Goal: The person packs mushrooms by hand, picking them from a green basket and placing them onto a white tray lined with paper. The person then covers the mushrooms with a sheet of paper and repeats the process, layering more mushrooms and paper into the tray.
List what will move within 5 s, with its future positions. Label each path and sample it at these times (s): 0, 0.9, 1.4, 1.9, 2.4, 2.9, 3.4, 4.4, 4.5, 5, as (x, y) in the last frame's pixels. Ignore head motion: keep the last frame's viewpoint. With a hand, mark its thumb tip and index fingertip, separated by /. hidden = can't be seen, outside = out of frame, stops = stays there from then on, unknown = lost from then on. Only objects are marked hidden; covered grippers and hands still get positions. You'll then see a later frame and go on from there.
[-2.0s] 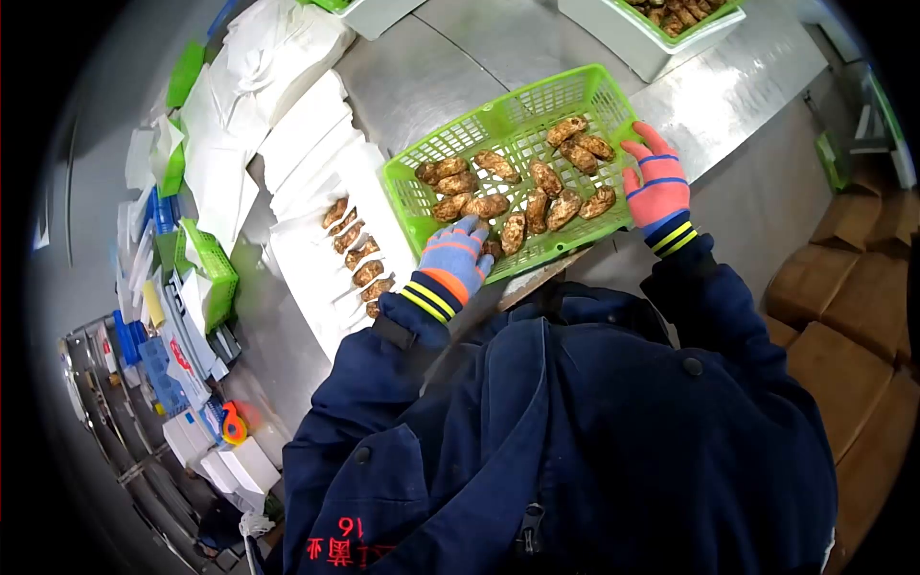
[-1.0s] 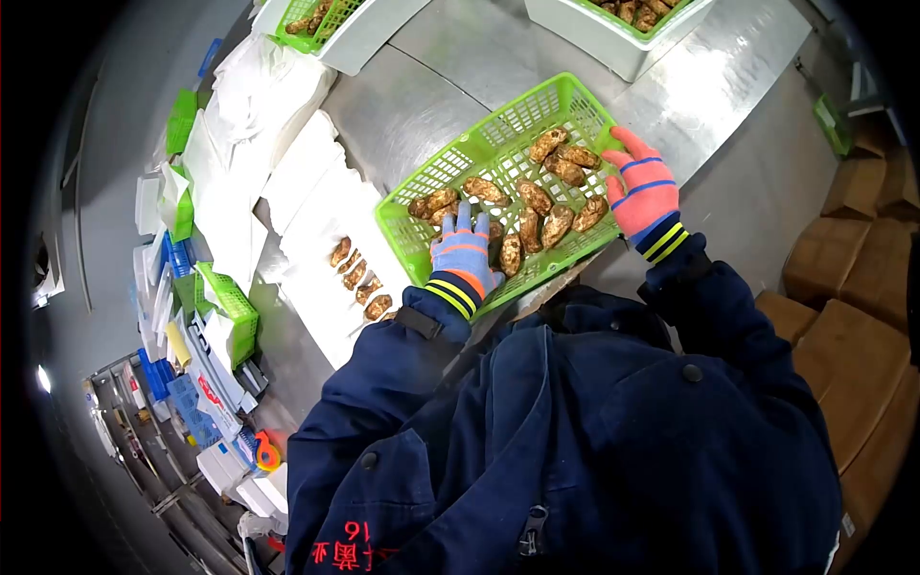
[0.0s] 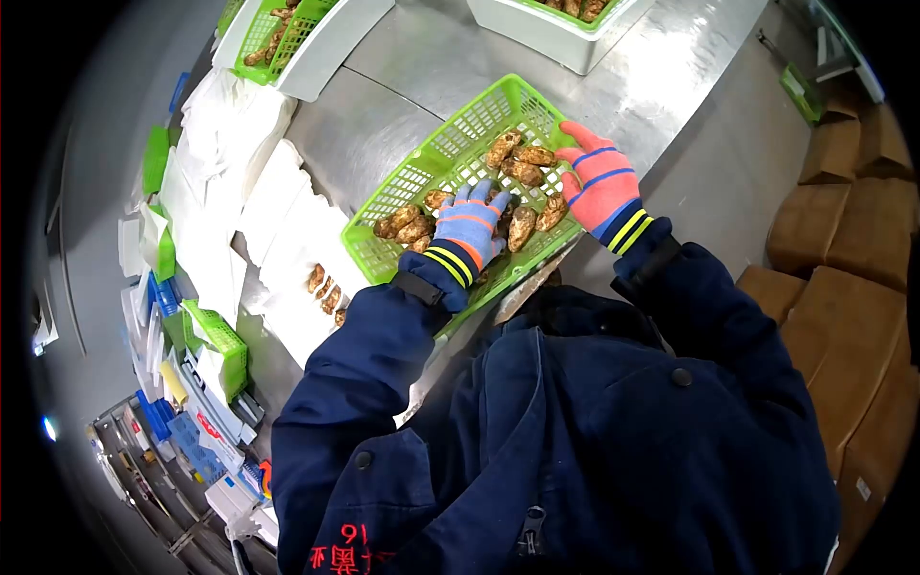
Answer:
large brown mushroom: (503, 148) (503, 148) (507, 144) (444, 252) (353, 389) (302, 324) (307, 334) (319, 353) stops
left hand: (498, 242)/(505, 195) (528, 214)/(541, 178) (505, 155)/(492, 140) (432, 258)/(447, 244) (356, 389)/(361, 370) (337, 411)/(321, 401) (334, 392)/(320, 382) (348, 372)/(340, 365) (348, 372)/(339, 364) (338, 367)/(327, 354)
right hand: (572, 174)/(563, 156) (573, 175)/(563, 155) (574, 174)/(564, 156) (562, 171)/(545, 146) (350, 375)/(335, 359) (290, 314)/(288, 302) (312, 325)/(300, 316) (331, 341)/(321, 344) (326, 344)/(320, 341) (319, 327)/(312, 327)

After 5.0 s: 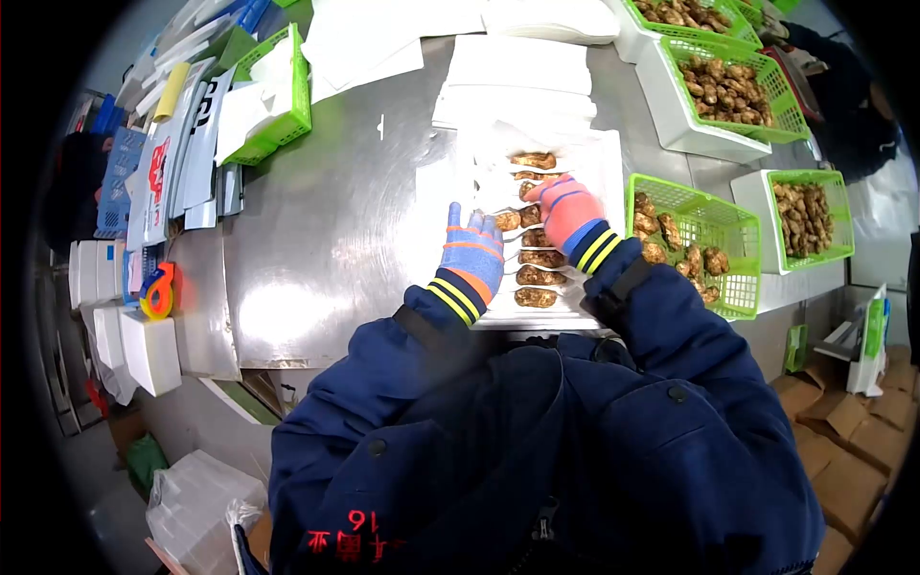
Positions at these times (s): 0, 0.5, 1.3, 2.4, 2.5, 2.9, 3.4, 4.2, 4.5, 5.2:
large brown mushroom: (506, 220) (510, 219) (515, 219) (509, 219) (512, 220) (511, 222) (534, 242) (515, 238) (513, 247) (496, 256)
left hand: (494, 255)/(494, 232) (511, 224)/(509, 213) (503, 220)/(513, 199) (499, 215)/(499, 208) (500, 215)/(502, 208) (489, 224)/(492, 216) (516, 253)/(515, 239) (490, 241)/(490, 236) (490, 248)/(487, 247) (470, 238)/(440, 186)
right hand: (545, 207)/(530, 198) (596, 201)/(589, 197) (610, 208)/(605, 203) (619, 213)/(613, 204) (626, 212)/(621, 205) (626, 222)/(622, 217) (586, 257)/(584, 246) (559, 259)/(552, 245) (561, 259)/(547, 240) (634, 127)/(627, 118)

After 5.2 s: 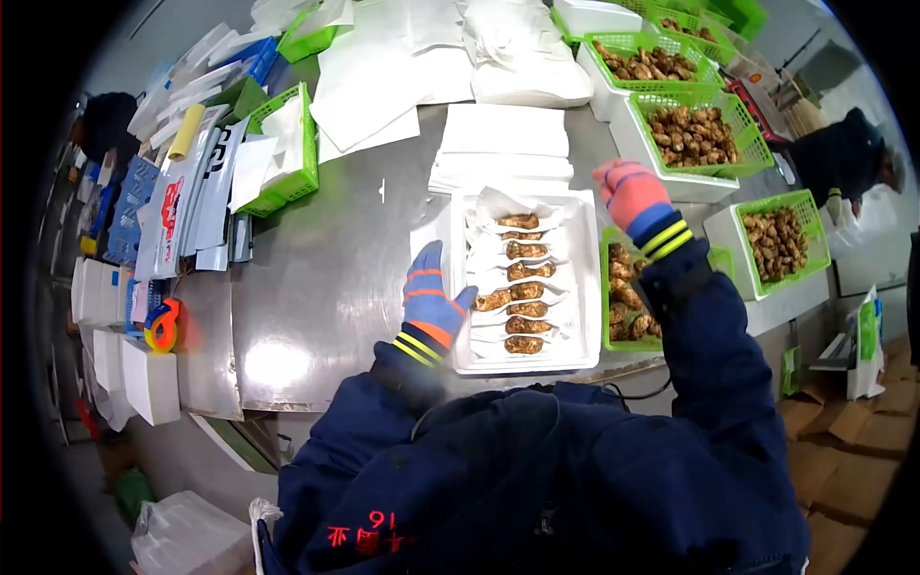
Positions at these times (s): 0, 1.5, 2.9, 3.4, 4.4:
white paper sheet: hidden (504, 125) (459, 73) (328, 232) (304, 257)
white paper sheet: hidden (505, 126) (497, 79) (455, 253) (569, 80)
left hand: (467, 290)/(440, 245) (464, 321)/(442, 287) (456, 199)/(428, 148) (374, 251)/(368, 220) (210, 326)/(217, 277)
right hand: (603, 185)/(597, 177) (535, 131)/(534, 130) (552, 16)/(542, 23) (395, 224)/(382, 213) (645, 9)/(660, 3)

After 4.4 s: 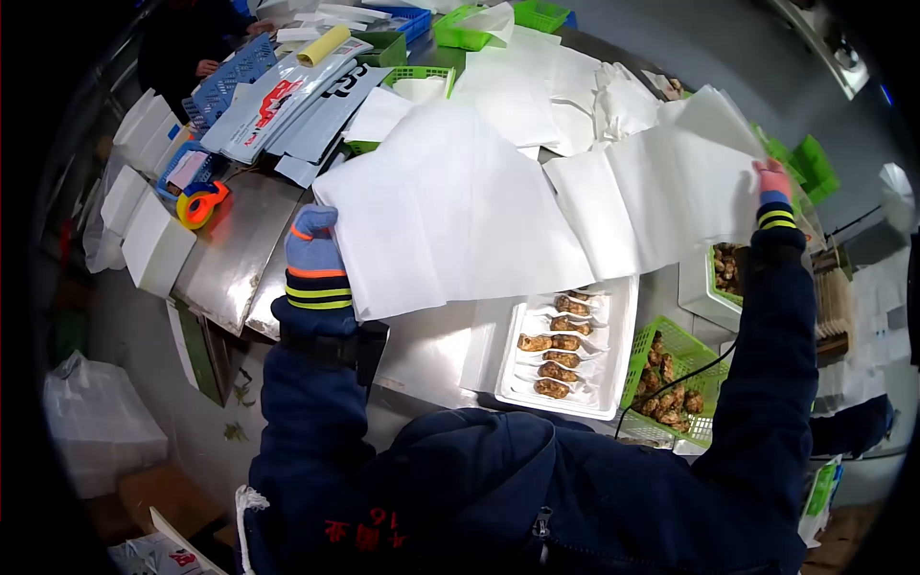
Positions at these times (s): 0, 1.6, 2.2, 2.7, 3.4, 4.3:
white paper sheet: (453, 216) (555, 299) (562, 342) (570, 324) (527, 342) (540, 296)
white paper sheet: (668, 187) (641, 237) (641, 237) (641, 237) (641, 237) (611, 215)
left hand: (323, 219)/(350, 181) (524, 295)/(548, 274) (523, 345)/(560, 314) (563, 291)/(595, 251) (533, 325)/(550, 287) (550, 368)/(554, 325)
right hand: (754, 158)/(765, 156) (607, 332)/(658, 265) (584, 369)/(601, 329) (570, 364)/(589, 327) (510, 405)/(514, 399) (625, 238)/(649, 225)

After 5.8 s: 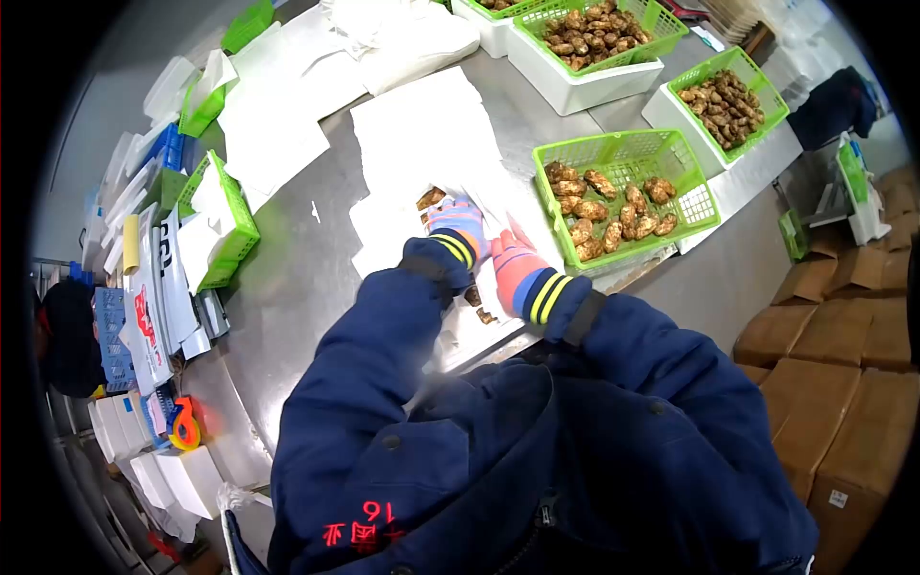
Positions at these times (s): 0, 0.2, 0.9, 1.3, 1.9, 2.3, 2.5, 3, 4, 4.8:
white paper sheet: (496, 223) (487, 238) (494, 251) stops
long white paper sheet: hidden hidden hidden hidden (333, 76) (333, 76) (335, 74) (340, 65) (395, 89) (388, 87)
left hand: (486, 240)/(468, 216) (480, 218)/(459, 185) (491, 241)/(466, 188) (347, 202)/(335, 188) (330, 106)/(330, 99) (349, 102)/(346, 93) (348, 97)/(344, 95) (353, 93)/(351, 86) (415, 228)/(349, 154) (382, 170)/(366, 141)
right hand: (504, 280)/(500, 242) (505, 295)/(498, 251) (505, 307)/(519, 295) (502, 221)/(495, 171) (513, 210)/(496, 168) (514, 215)/(497, 173) (513, 214)/(497, 173) (511, 213)/(498, 174) (469, 68)/(460, 75) (454, 30)/(449, 37)

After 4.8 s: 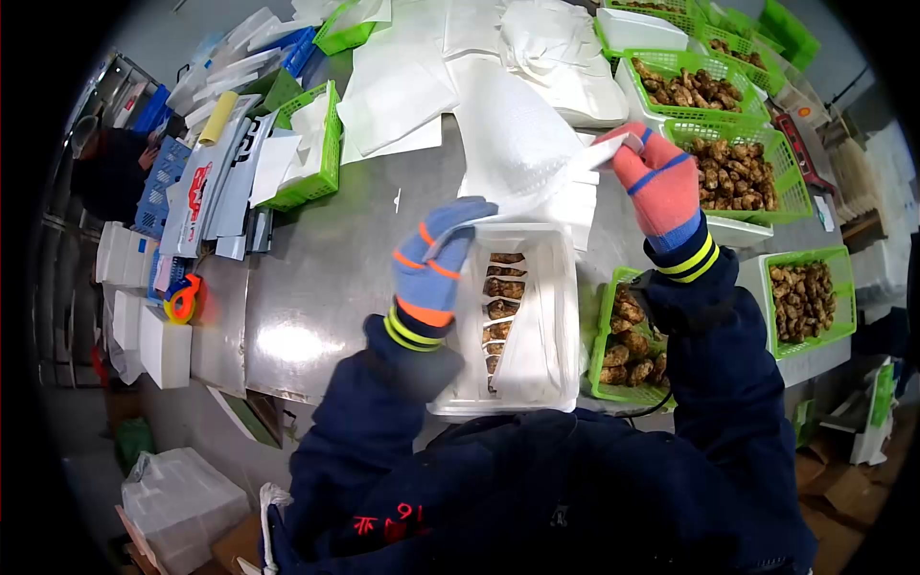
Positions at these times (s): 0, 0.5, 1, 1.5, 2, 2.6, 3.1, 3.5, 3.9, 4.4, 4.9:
long white paper sheet: (520, 151) (511, 159) (506, 188) (496, 304) (505, 296) (502, 283) stops
small brown mushroom: (699, 350) (699, 350) (699, 350) (699, 350) (699, 350) (699, 343) (649, 356) (458, 391) (465, 387) stops
small brown mushroom: (709, 350) (709, 350) (709, 350) (709, 350) (709, 350) (709, 350) (709, 350) (709, 350) (709, 350) (702, 347) (527, 387)
left hand: (474, 244)/(473, 210) (435, 211)/(440, 200) (426, 248)/(430, 220) (447, 391)/(453, 392) (484, 419)/(491, 400) (493, 420)/(495, 395) (443, 387)/(450, 376) (445, 389)/(449, 380) (456, 390)/(467, 384) (463, 390)/(475, 377) (464, 391)/(471, 378)
right hand: (612, 148)/(603, 149) (594, 197)/(583, 190) (591, 252)/(572, 228) (556, 400)/(558, 397) (547, 422)/(556, 414) (700, 364)/(706, 333) (653, 382)/(653, 350) (472, 392)/(470, 378) (660, 355)/(659, 342) (704, 356)/(709, 347) (549, 394)/(544, 381)

